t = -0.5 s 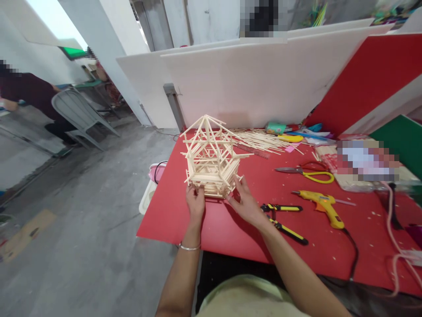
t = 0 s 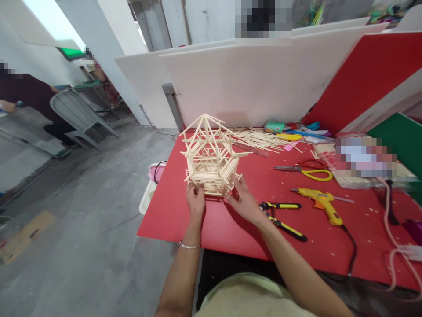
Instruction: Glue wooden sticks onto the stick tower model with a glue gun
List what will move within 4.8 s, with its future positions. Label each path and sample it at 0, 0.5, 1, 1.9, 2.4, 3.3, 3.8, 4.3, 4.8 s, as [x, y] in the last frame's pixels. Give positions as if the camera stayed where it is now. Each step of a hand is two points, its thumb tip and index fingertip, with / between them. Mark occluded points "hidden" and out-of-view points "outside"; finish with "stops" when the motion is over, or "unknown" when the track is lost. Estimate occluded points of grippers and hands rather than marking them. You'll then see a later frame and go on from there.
wooden stick tower model: [210, 160] [210, 160] [210, 160] [210, 160] [209, 157] [210, 154] [210, 155] [209, 155] [209, 152]
right hand: [225, 194]/[232, 174] [225, 196]/[228, 179] [225, 196]/[228, 179] [225, 197]/[228, 179] [224, 197]/[227, 179] [225, 200]/[230, 179] [225, 203]/[223, 184] [228, 205]/[225, 191] [226, 194]/[229, 176]

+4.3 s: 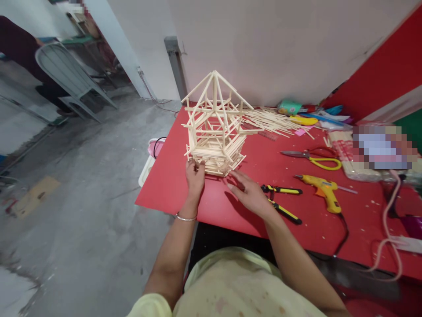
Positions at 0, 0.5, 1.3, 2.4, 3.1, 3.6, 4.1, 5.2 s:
wooden stick tower model: [214, 130] [214, 126] [215, 124] [217, 122] [215, 123] [214, 123] [218, 127] [218, 125]
left hand: [203, 161]/[203, 161] [207, 163]/[208, 166] [202, 163]/[202, 160] [204, 164]/[205, 161] [203, 164]/[206, 161] [230, 171]/[228, 160] [233, 165]/[232, 168] [229, 167]/[229, 165]
right hand: [229, 184]/[227, 169] [228, 173]/[233, 155] [226, 175]/[230, 157] [229, 178]/[231, 160] [223, 178]/[233, 157] [232, 176]/[232, 161] [255, 180]/[246, 173] unknown

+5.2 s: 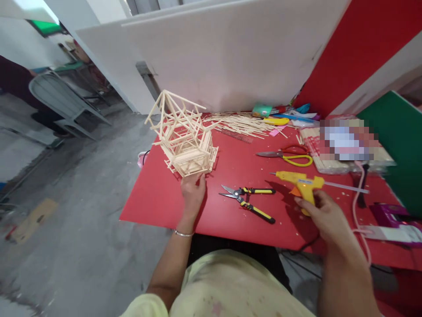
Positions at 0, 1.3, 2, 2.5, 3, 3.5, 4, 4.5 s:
wooden stick tower model: [185, 138] [174, 135] stops
yellow hot glue gun: hidden [211, 180] [207, 175] [200, 180] [201, 183] [198, 179] [206, 189] [305, 202]
left hand: [202, 175]/[203, 172] [209, 192]/[215, 189] [183, 191]/[187, 189] [184, 194]/[181, 192] [184, 174]/[186, 173] [187, 176]/[191, 177] [185, 199]/[185, 203] [174, 234]/[175, 235]

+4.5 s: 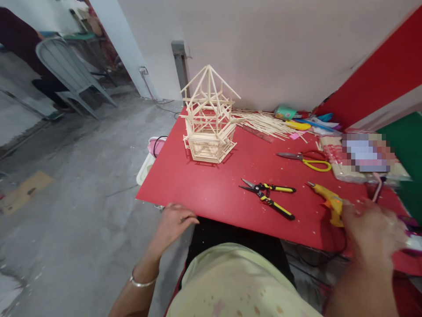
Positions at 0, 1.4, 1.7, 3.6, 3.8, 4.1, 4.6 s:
wooden stick tower model: [209, 120] [212, 127] [215, 127] [220, 125] stops
black and yellow snips: [269, 195] [269, 195] [269, 195] [269, 195] [269, 195] [267, 190] [268, 178]
right hand: [344, 197]/[350, 197] [226, 153]/[233, 143] [230, 154]/[238, 144] [227, 169]/[238, 151] [243, 186]/[250, 164] [265, 199]/[271, 184] [240, 167]/[243, 154]

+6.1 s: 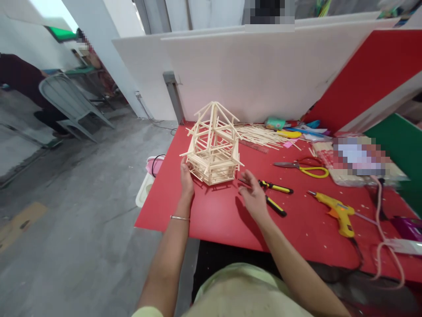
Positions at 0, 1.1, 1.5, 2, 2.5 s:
right hand: [241, 185]/[245, 168] [229, 184]/[232, 164] [225, 188]/[228, 169] stops

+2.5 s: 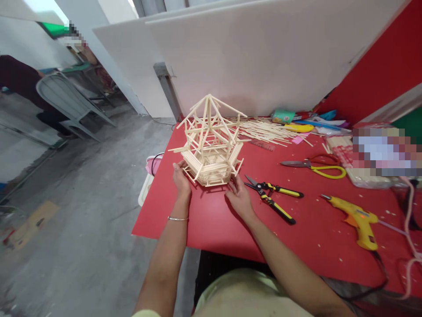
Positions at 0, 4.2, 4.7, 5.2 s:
right hand: [227, 193]/[231, 170] [227, 191]/[228, 173] [227, 191]/[227, 175] [226, 191]/[224, 178]

